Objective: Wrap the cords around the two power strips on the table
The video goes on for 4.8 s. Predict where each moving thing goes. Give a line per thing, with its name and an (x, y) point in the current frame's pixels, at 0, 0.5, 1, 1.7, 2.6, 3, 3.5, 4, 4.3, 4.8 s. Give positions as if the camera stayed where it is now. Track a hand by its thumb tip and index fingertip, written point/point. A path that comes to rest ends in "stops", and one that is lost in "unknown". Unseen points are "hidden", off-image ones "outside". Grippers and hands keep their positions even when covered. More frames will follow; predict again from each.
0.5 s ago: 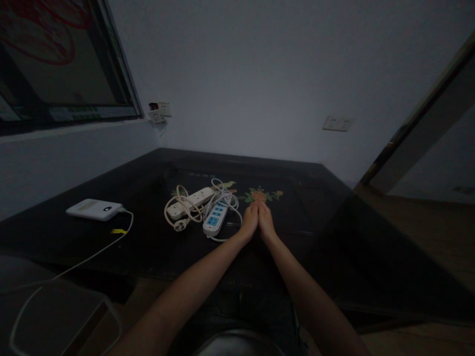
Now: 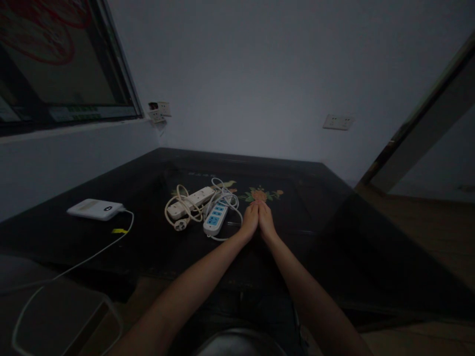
white power strip with blue sockets: (217, 216) (217, 216) (217, 216) (217, 214) (232, 222) (243, 228) (264, 240) stops
left hand: (257, 204)/(264, 205) (259, 202)/(265, 203) (207, 187)/(208, 186) (218, 199)/(219, 193) (230, 213)/(235, 200) (240, 222)/(246, 209) (262, 230)/(266, 215) (239, 206)/(242, 206) (247, 216)/(251, 218) (259, 238)/(259, 217)
right hand: (258, 203)/(253, 205) (260, 200)/(253, 202) (242, 209)/(243, 202) (226, 213)/(227, 200) (244, 220)/(240, 205) (258, 228)/(252, 210) (279, 236)/(271, 219) (289, 225)/(282, 225) (275, 216)/(271, 217) (264, 222)/(260, 222)

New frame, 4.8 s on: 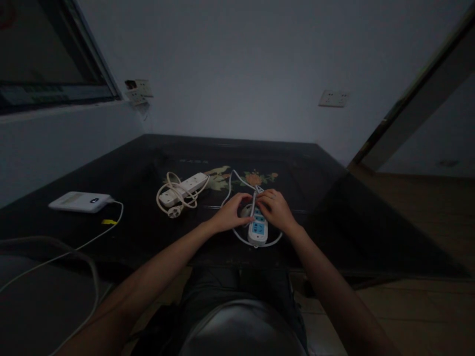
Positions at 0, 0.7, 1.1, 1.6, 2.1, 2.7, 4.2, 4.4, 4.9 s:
left hand: (254, 220)/(253, 199) (244, 209)/(252, 195) (244, 207)/(250, 195) (247, 206)/(251, 196) (248, 207)/(252, 197) (246, 208)/(253, 197) (275, 209)/(272, 209) stops
right hand: (259, 204)/(255, 205) (254, 210)/(254, 205) (255, 209)/(257, 206) (292, 181)/(289, 187) (313, 179)/(308, 182) (347, 179)/(339, 182) (314, 188)/(313, 191) (302, 179)/(301, 183) (296, 110)/(293, 110)

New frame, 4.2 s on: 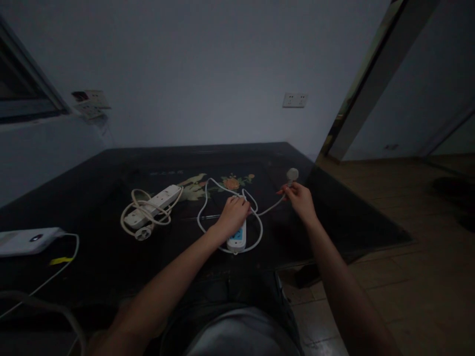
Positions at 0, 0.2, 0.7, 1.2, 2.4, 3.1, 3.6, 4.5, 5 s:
white power strip with blue sockets: (237, 228) (238, 228) (236, 230) (224, 225) (235, 222) (238, 218) (235, 219) (231, 223) (237, 221)
left hand: (250, 211)/(249, 211) (249, 210)/(249, 210) (247, 210)/(247, 210) (197, 175)/(196, 164) (203, 269)/(201, 260) (245, 244)/(252, 236) (239, 245)/(241, 241) (221, 213)/(229, 198) (204, 202)/(209, 195)
right hand: (283, 186)/(283, 188) (273, 178)/(273, 182) (254, 115)/(252, 115) (246, 82)/(249, 87) (242, 258)/(237, 260) (227, 263)/(217, 255) (234, 267)/(227, 266) (365, 178)/(376, 177) unknown

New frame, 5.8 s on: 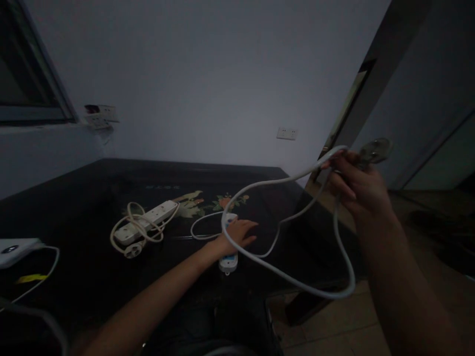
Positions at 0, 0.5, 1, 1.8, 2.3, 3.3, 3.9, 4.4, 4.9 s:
white power strip with blue sockets: (229, 243) (229, 240) (230, 244) (230, 242) (230, 242) (226, 242) (208, 237) (209, 236) (207, 233)
left hand: (254, 239)/(257, 229) (260, 258)/(250, 260) (244, 224)/(245, 231) (236, 232)/(234, 238) (226, 234)/(223, 224) (237, 236)/(225, 216) (219, 231)/(208, 220) (219, 238)/(208, 221) (184, 216)/(186, 212)
right hand: (335, 158)/(332, 157) (304, 181)/(302, 179) (297, 199)/(294, 197) (292, 215)/(282, 205) (293, 215)/(284, 210) (290, 220)/(290, 221) (269, 212)/(270, 213) (268, 210)/(269, 203) (168, 269)/(176, 254)

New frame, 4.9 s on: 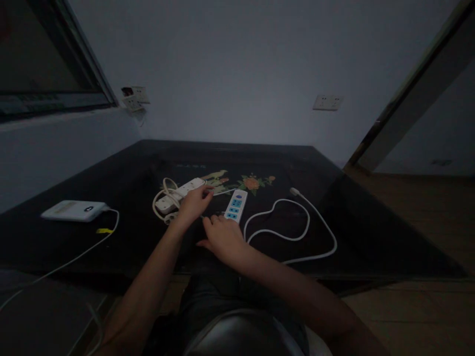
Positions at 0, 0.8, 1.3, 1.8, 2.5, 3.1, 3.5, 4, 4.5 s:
white power strip with blue sockets: (235, 211) (233, 214) (234, 213) (237, 213) (243, 182) (238, 183) (234, 181) (232, 181) (236, 183)
left hand: (212, 193)/(214, 189) (214, 205)/(214, 209) (231, 213)/(225, 214) (236, 218)/(234, 213) (246, 195)/(241, 181) (239, 189)/(239, 180) (237, 187)/(224, 173) (233, 185)/(221, 171) (233, 185)/(225, 173)
right hand: (200, 239)/(206, 227) (258, 205)/(252, 206) (252, 219)/(249, 217) (251, 215)/(249, 216) (255, 193)/(254, 172) (265, 191)/(257, 189) (249, 204)/(246, 199) (241, 204)/(244, 206) (244, 201)/(245, 203)

